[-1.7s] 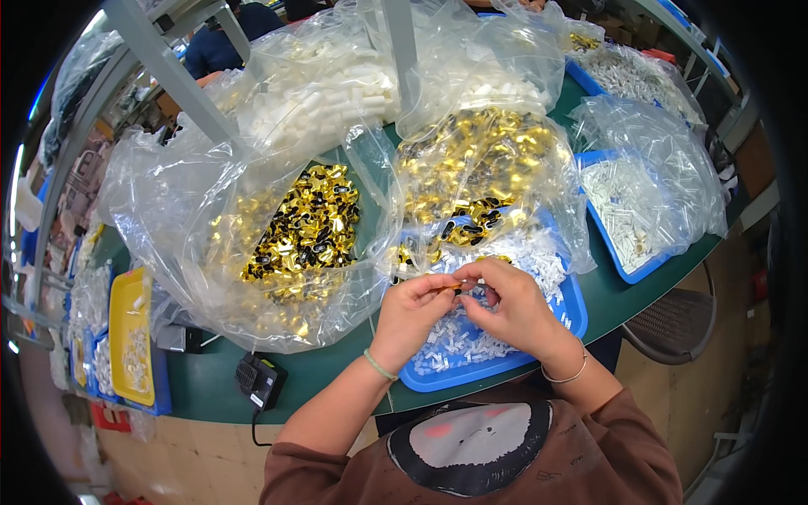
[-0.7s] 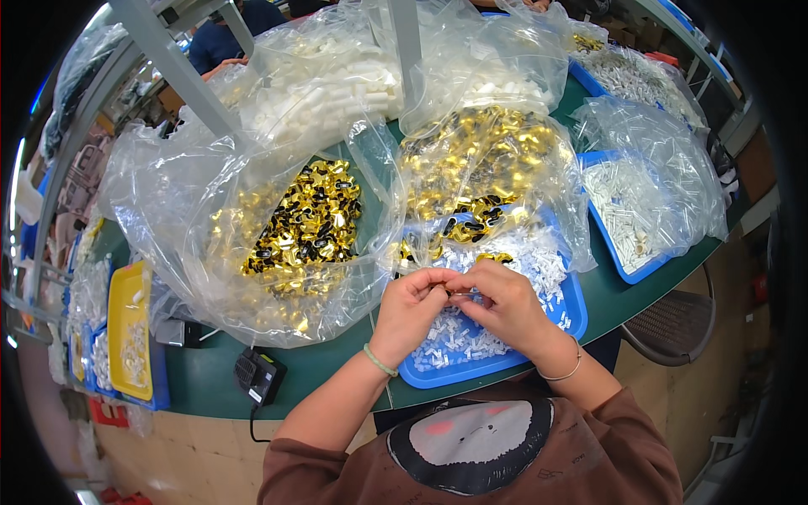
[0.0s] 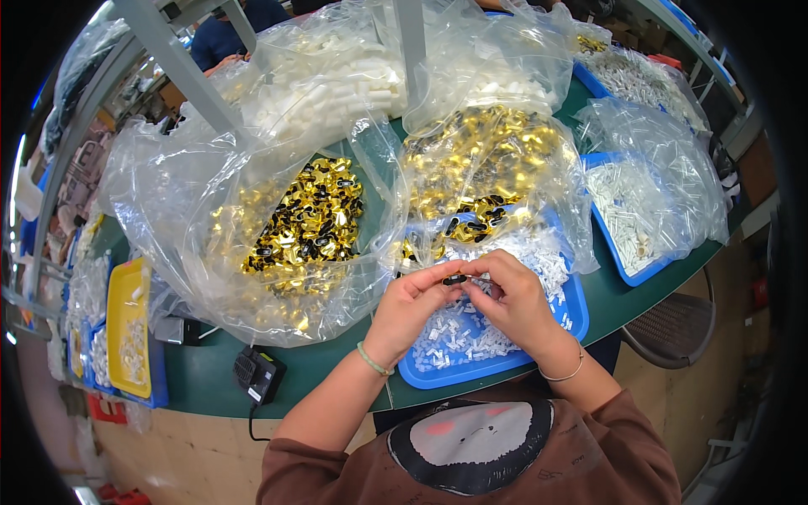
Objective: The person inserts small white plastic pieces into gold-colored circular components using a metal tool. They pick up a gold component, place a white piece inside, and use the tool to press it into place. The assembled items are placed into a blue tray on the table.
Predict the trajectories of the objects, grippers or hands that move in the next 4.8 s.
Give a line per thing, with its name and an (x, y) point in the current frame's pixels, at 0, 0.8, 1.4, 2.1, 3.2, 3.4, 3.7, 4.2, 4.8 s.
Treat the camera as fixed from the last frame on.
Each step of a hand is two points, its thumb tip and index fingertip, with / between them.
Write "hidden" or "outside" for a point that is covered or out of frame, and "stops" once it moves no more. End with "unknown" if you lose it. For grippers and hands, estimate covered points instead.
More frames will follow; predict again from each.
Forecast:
metal tweezers: (480, 279) (469, 294) (509, 276) (495, 284) (498, 288) (561, 260) (522, 266) (510, 270) (475, 315)
gold circular component: (454, 279) (449, 288) (452, 276) (453, 280) (452, 278) (398, 233) hidden hidden hidden
gold circular component: (505, 259) (505, 259) (505, 259) (505, 259) (505, 259) (505, 259) (501, 261) (486, 265) (454, 268)
left hand: (449, 288)/(460, 263) (449, 287)/(463, 273) (453, 286)/(460, 262) (460, 293)/(466, 268) (454, 288)/(461, 264) (372, 246)/(383, 218) (432, 279)/(444, 254) (474, 302)/(479, 268) (443, 270)/(451, 248)
right hand: (471, 287)/(470, 272) (467, 299)/(464, 286) (505, 278)/(503, 269) (495, 293)/(491, 283) (498, 294)/(496, 285) (551, 261)/(551, 252) (523, 267)/(515, 258) (501, 278)/(498, 266) (477, 331)/(477, 312)

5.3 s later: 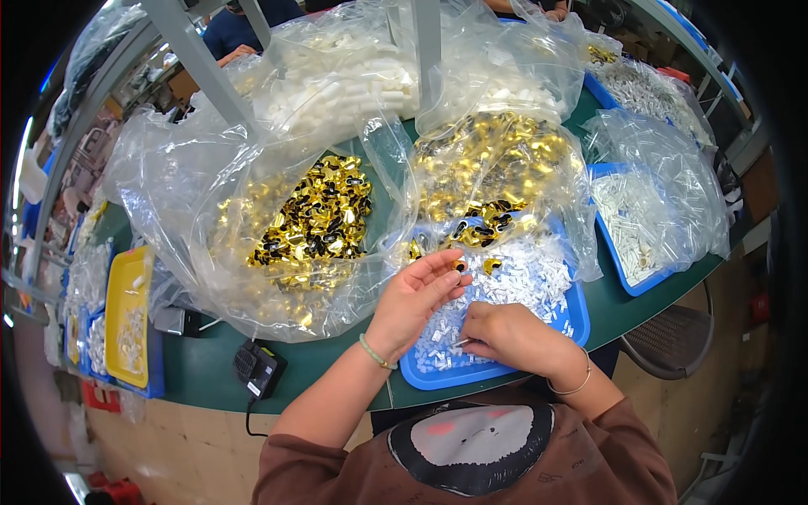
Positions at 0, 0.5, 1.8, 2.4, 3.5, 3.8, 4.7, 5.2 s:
metal tweezers: (466, 342) (489, 296) (493, 284) (489, 282) (485, 295) stops
gold circular component: (460, 266) (458, 270) (467, 278) (468, 280) (468, 295) (466, 294) (459, 295) (459, 293)
left hand: (452, 275)/(458, 253) (451, 274)/(458, 252) (458, 280)/(470, 265) (460, 282)/(472, 268) (463, 293)/(477, 283) (462, 295)/(477, 282) (461, 292)/(473, 278) (456, 288)/(471, 279)
right hand: (470, 350)/(471, 338) (485, 305)/(481, 294) (477, 283)/(482, 278) (480, 285)/(485, 277) (476, 304)/(468, 284) (477, 305)/(471, 285) (474, 304)/(472, 287) (482, 294)/(480, 283)

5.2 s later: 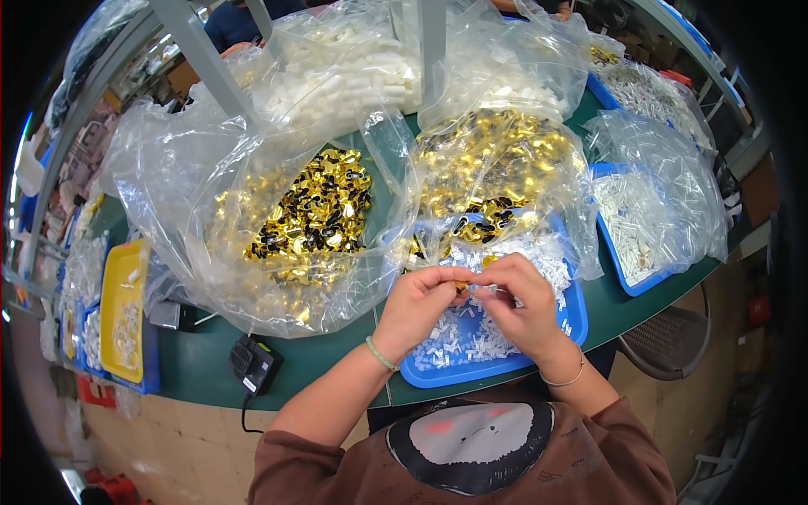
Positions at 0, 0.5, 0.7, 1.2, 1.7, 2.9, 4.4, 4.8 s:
metal tweezers: (487, 289) (531, 275) (538, 280) (507, 289) (505, 290) (468, 329) (485, 283) (488, 282)
gold circular component: (460, 289) (455, 281) (456, 269) (459, 271) (459, 272) hidden hidden hidden
gold circular component: hidden hidden hidden hidden hidden (450, 262) (467, 283) (463, 283)
left hand: (456, 285)/(472, 275) (451, 280)/(465, 269) (450, 274)/(462, 257) (455, 280)/(464, 260) (455, 280)/(465, 262) (441, 260)/(455, 251) (459, 275)/(471, 276) (454, 269)/(470, 270)
right hand: (483, 290)/(481, 279) (537, 265)/(526, 266) (519, 281)/(521, 273) (495, 296)/(496, 286) (496, 296)/(498, 285) (475, 341)/(476, 330) (475, 288)/(473, 272) (479, 282)/(477, 268)

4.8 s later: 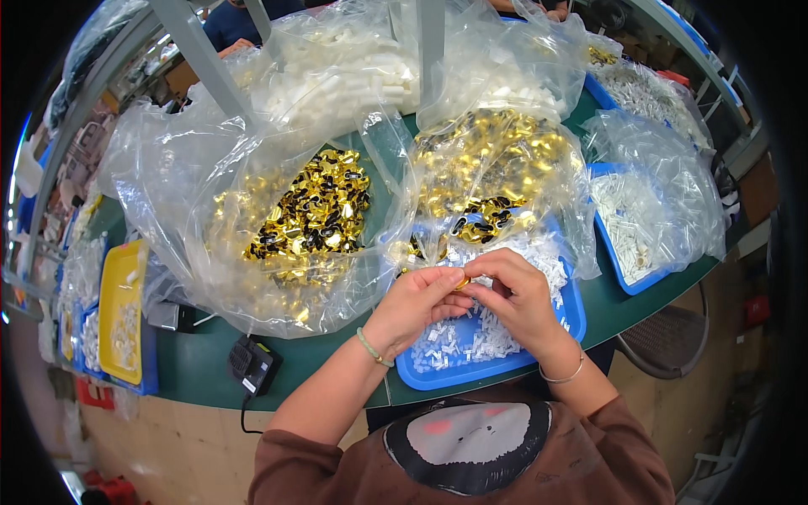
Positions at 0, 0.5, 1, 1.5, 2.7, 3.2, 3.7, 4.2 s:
metal tweezers: (486, 282) (493, 274) (499, 267) (475, 325) (506, 264) (505, 264) (512, 284) (491, 290)
gold circular component: hidden (486, 263) (479, 275) (459, 269) (461, 272) (463, 274) (444, 262) (448, 266)
left hand: (452, 269)/(468, 269) (267, 229)/(311, 188) (460, 274)/(472, 254) (452, 273)/(456, 256) (455, 277)/(462, 261) (456, 280)/(463, 264) (444, 267)/(451, 249) (439, 261)/(455, 247)
right hand: (477, 282)/(475, 268) (494, 286)/(492, 271) (486, 289)/(485, 267) (474, 334)/(475, 323) (479, 276)/(479, 276) (479, 278)/(476, 277) (499, 288)/(498, 279) (499, 298)/(496, 290)

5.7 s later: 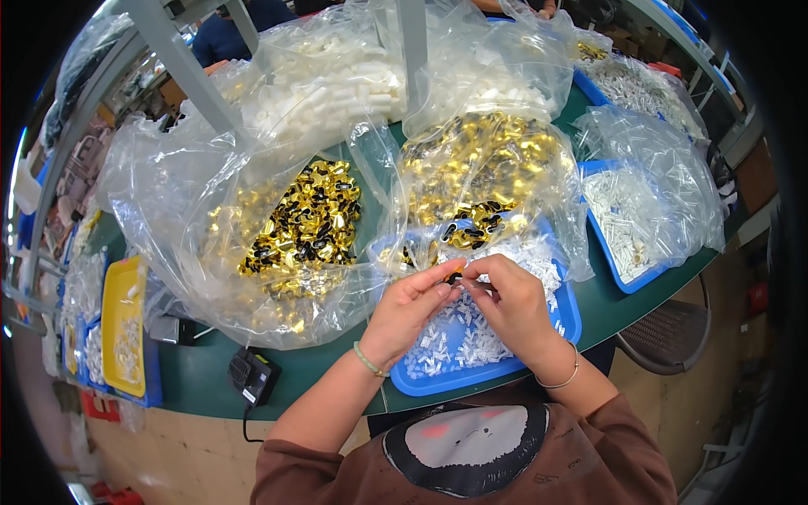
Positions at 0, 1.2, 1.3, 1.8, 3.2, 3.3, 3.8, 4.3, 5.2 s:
metal tweezers: (485, 284) hidden hidden (474, 288) (469, 295) (468, 296) (532, 288) (522, 268) hidden
gold circular component: (454, 278) (457, 279) (456, 280) (455, 289) (449, 291) (448, 292) (444, 291) (441, 271) hidden
left hand: (447, 289)/(458, 265) (453, 290)/(462, 267) (450, 289)/(460, 267) (449, 289)/(460, 274) (447, 293)/(461, 275) (446, 293)/(460, 276) (439, 287)/(455, 276) (433, 278)/(446, 259) (292, 235)/(314, 205)
right hand: (470, 284)/(471, 273) (466, 281)/(477, 270) (467, 282)/(473, 268) (465, 296)/(458, 280) (458, 302)/(460, 287) (457, 304)/(458, 288) (505, 282)/(491, 266) (518, 264)/(506, 265) (498, 271)/(487, 263)

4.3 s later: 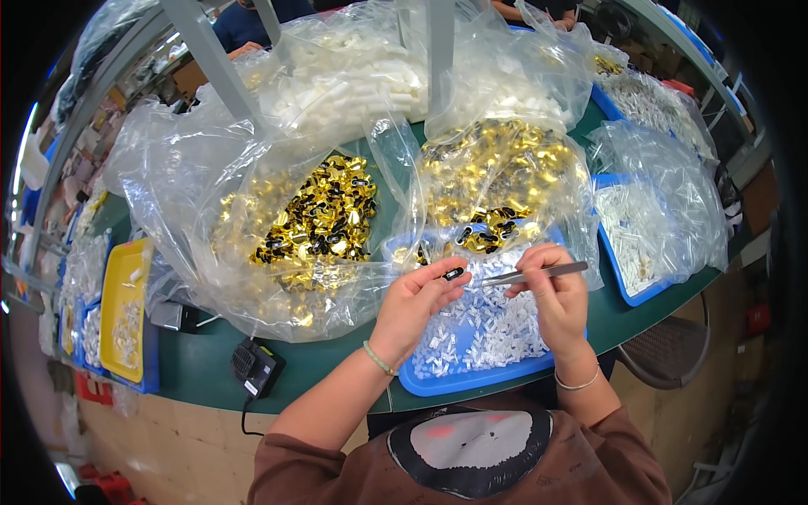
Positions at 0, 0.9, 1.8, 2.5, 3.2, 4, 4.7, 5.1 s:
metal tweezers: (535, 274) hidden (491, 288) (466, 316) (503, 279) (507, 283) (517, 275) hidden
gold circular component: hidden hidden (472, 293) (444, 271) (471, 279) (477, 285) stops
left hand: (445, 279)/(459, 261) (308, 227)/(333, 198) (465, 306)/(475, 275) (451, 280)/(451, 263) (473, 291)/(478, 270) (477, 296)/(483, 278) stops
right hand: (531, 270)/(519, 270) (511, 277)/(501, 268) (478, 304)/(481, 286) (474, 322)/(472, 315) (496, 287)/(491, 280) (498, 279)/(494, 271) (503, 276)/(505, 274) (494, 295)/(500, 293)

